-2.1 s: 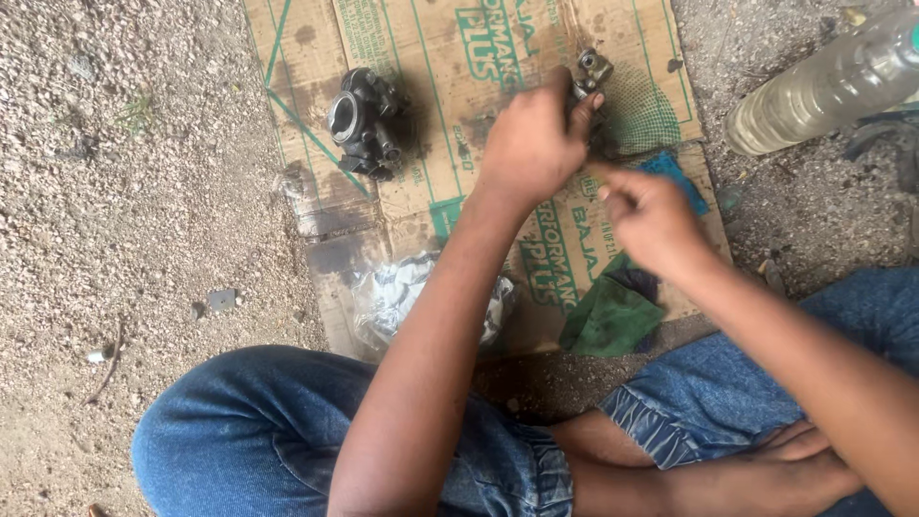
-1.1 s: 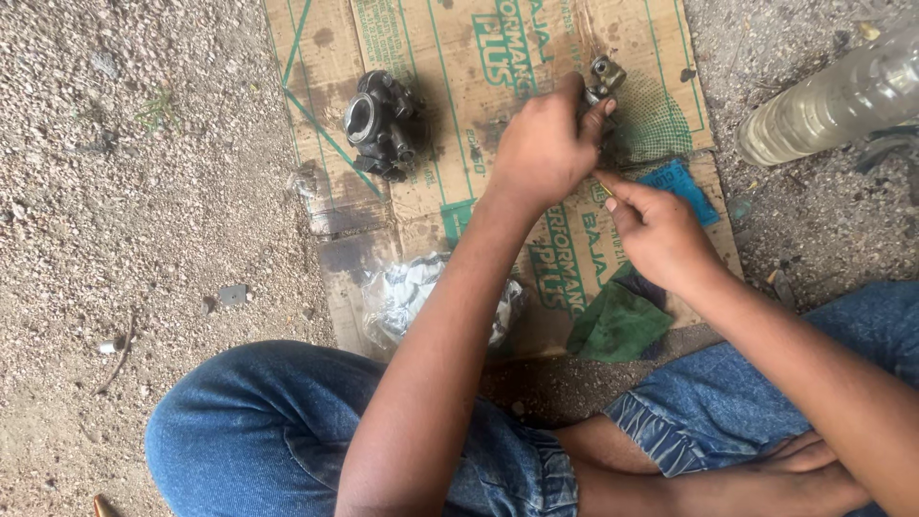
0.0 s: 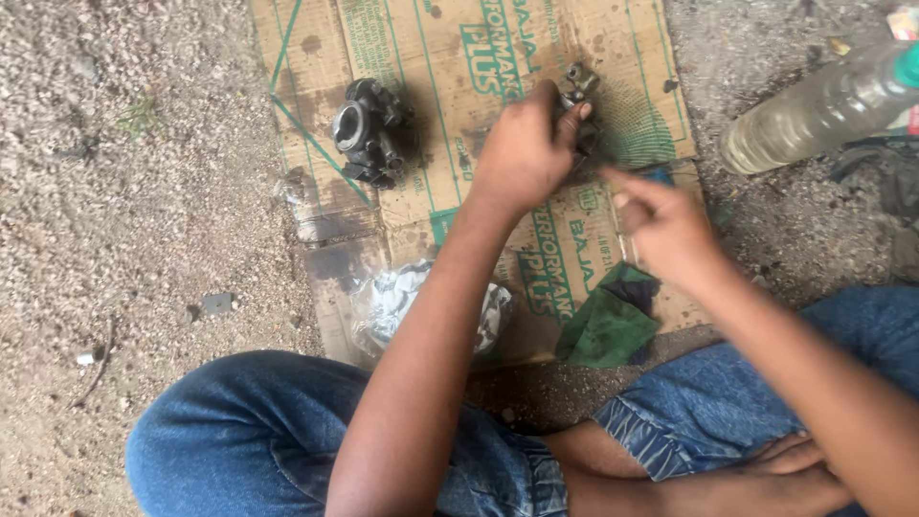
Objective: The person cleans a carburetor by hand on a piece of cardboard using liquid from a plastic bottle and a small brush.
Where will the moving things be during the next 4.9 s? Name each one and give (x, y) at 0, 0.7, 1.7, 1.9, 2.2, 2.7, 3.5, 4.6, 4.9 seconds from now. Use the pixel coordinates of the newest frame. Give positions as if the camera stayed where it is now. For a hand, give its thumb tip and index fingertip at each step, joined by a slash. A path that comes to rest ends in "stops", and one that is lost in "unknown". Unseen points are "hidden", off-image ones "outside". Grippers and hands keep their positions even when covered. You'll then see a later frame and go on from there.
small yellow-handled screwdriver: (609, 184) (601, 183) (596, 195) (590, 195) (589, 198) (586, 202) (602, 188) (590, 191) (584, 188)
left hand: (585, 106)/(554, 109) (594, 105)/(559, 101) (597, 106)/(562, 103) (596, 107)/(562, 101) (596, 106)/(561, 103) (593, 108)/(561, 101) (584, 103)/(556, 104) (603, 115)/(580, 92) (594, 109)/(569, 89)
right hand: (616, 209)/(597, 181) (605, 203)/(589, 175) (604, 209)/(588, 182) (600, 205)/(583, 178) (599, 209)/(583, 181) (592, 211)/(580, 182) (607, 204)/(590, 172) (605, 202)/(593, 184) (589, 200)/(594, 193)

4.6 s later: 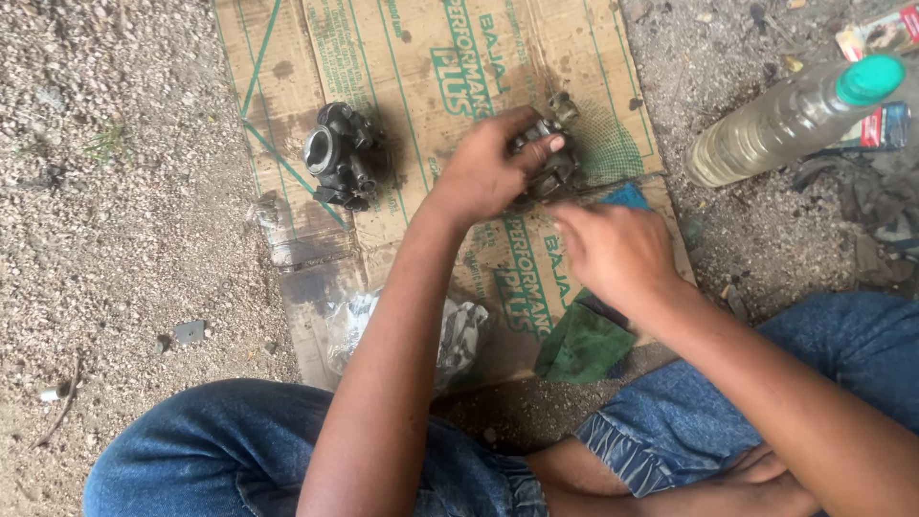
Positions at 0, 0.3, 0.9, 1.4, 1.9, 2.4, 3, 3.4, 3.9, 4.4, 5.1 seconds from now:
round metal carburetor part with brass fitting: (547, 152) (542, 152) (535, 155) (543, 156) (552, 143) (523, 146) (538, 158) (557, 152) stops
small yellow-handled screwdriver: (551, 215) (545, 213) (559, 215) (564, 210) (553, 214) (541, 218) (578, 198) (564, 217) (570, 218) (577, 219) (585, 205)
left hand: (559, 144)/(538, 121) (550, 137)/(528, 117) (541, 130)/(521, 116) (543, 134)/(524, 120) (556, 127)/(531, 114) (511, 115)/(493, 114) (538, 129)/(512, 111) (560, 141)/(533, 129) stops
right hand: (566, 226)/(554, 208) (550, 224)/(555, 217) (556, 222)/(555, 210) (561, 229)/(558, 215) (538, 259)/(545, 221) (540, 222)/(538, 204) (572, 215)/(569, 199) (570, 222)/(565, 211) (581, 223)/(570, 212) (569, 230)/(569, 219) (578, 222)/(578, 210)

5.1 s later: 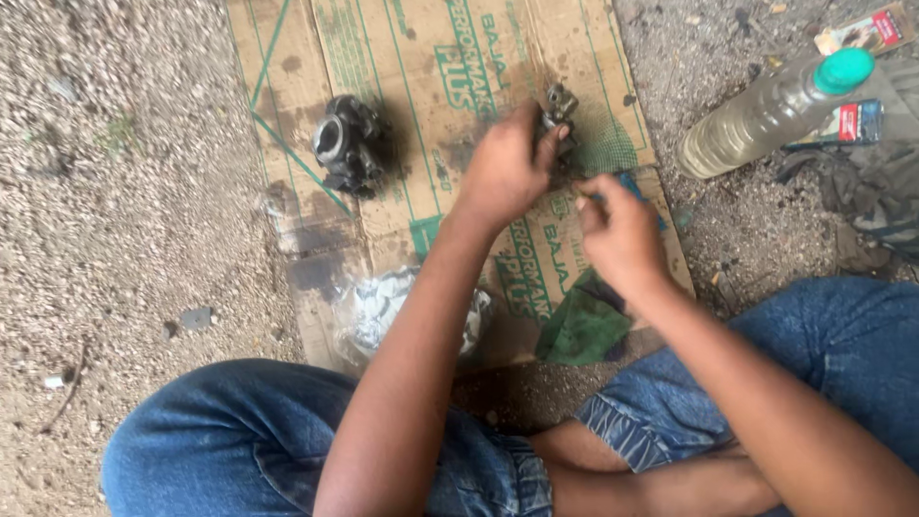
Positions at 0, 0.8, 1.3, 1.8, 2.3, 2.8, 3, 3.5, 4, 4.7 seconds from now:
round metal carburetor part with brass fitting: (559, 138) (556, 138) (558, 133) (558, 131) (557, 138) (559, 138) (559, 136) (556, 136) (561, 131) (566, 116)
small yellow-handled screwdriver: (583, 194) (575, 194) (575, 198) (572, 197) (571, 198) (563, 204) (578, 192) (587, 198) (581, 195) hidden
left hand: (560, 131)/(537, 117) (559, 131)/(535, 121) (562, 130)/(537, 120) (563, 131)/(536, 117) (562, 134)/(537, 119) (562, 127)/(539, 115) (560, 126)/(537, 114) (557, 129)/(535, 118) (558, 124)/(544, 102) (534, 138)/(507, 104)
right hand: (577, 210)/(577, 199) (567, 212)/(571, 200) (569, 212)/(570, 200) (571, 209)/(569, 198) (565, 212)/(568, 201) (568, 215)/(564, 206) (579, 209)/(575, 199) (575, 209)/(576, 200) (584, 200)/(586, 186) (600, 169)/(595, 158)

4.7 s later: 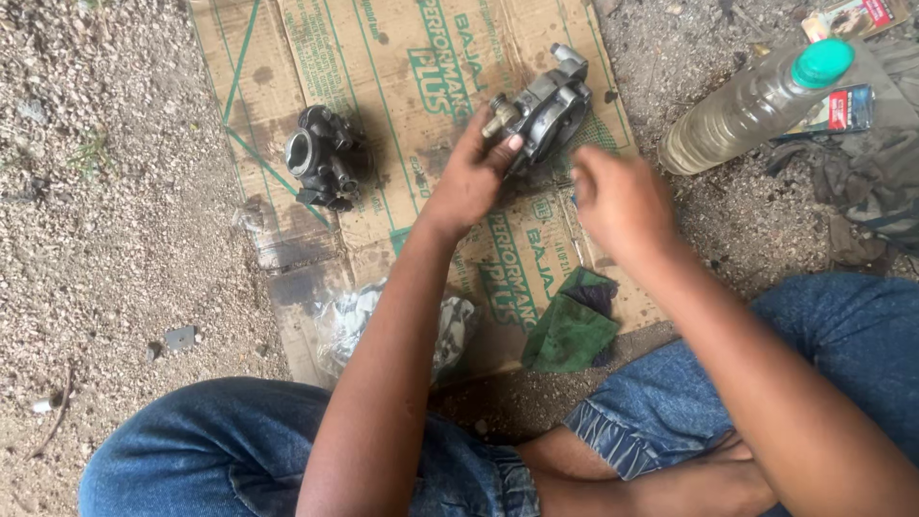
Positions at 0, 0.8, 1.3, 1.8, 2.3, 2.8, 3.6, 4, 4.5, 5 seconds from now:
round metal carburetor part with brass fitting: (546, 118) (550, 124) (551, 118) (551, 122) (543, 109) (555, 134) (556, 142) (554, 141) (547, 142) (543, 149)
clear plastic bottle with teal cap: (751, 109) (751, 109) (751, 109) (751, 109) (774, 65) (733, 97) (782, 52) (784, 46) (779, 49) (774, 50)
left hand: (513, 141)/(487, 108) (517, 140)/(495, 107) (522, 139)/(496, 106) (524, 141)/(497, 105) (513, 126)/(501, 99) (519, 127)/(526, 114) (520, 130)/(523, 118) (523, 127)/(521, 115) (521, 120)/(520, 120) (525, 118)/(515, 115)
right hand: (581, 170)/(576, 159) (581, 174)/(578, 164) (576, 245)/(566, 227) (808, 151)/(691, 121) (827, 44)/(774, 43) (749, 77)/(733, 77) (726, 74)/(855, 51) (718, 94)/(859, 47) (709, 98)/(849, 53) (702, 106)/(841, 54)

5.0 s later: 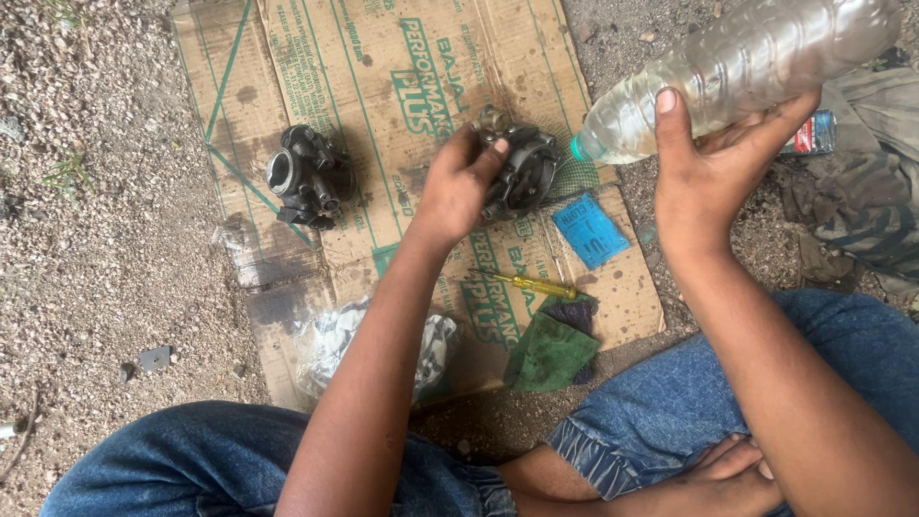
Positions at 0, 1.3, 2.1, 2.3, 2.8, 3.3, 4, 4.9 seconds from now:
small yellow-handled screwdriver: (533, 284) (533, 284) (533, 284) (533, 284) (533, 284) (525, 276) (565, 192) (553, 204)
clear plastic bottle with teal cap: (740, 76) (697, 88) (659, 132) (673, 120) (691, 82) stops
left hand: (500, 137)/(492, 134) (507, 142)/(480, 128) (497, 138)/(481, 140) (495, 139)/(480, 140) (492, 140)/(476, 136) (488, 139)/(472, 130) stops
right hand: (673, 128)/(802, 81) (642, 138)/(769, 84) (692, 103)/(677, 112) (707, 99)/(650, 122) (734, 94)/(674, 118) (545, 291)/(548, 269) (573, 211)/(561, 190) (569, 208)/(557, 192)

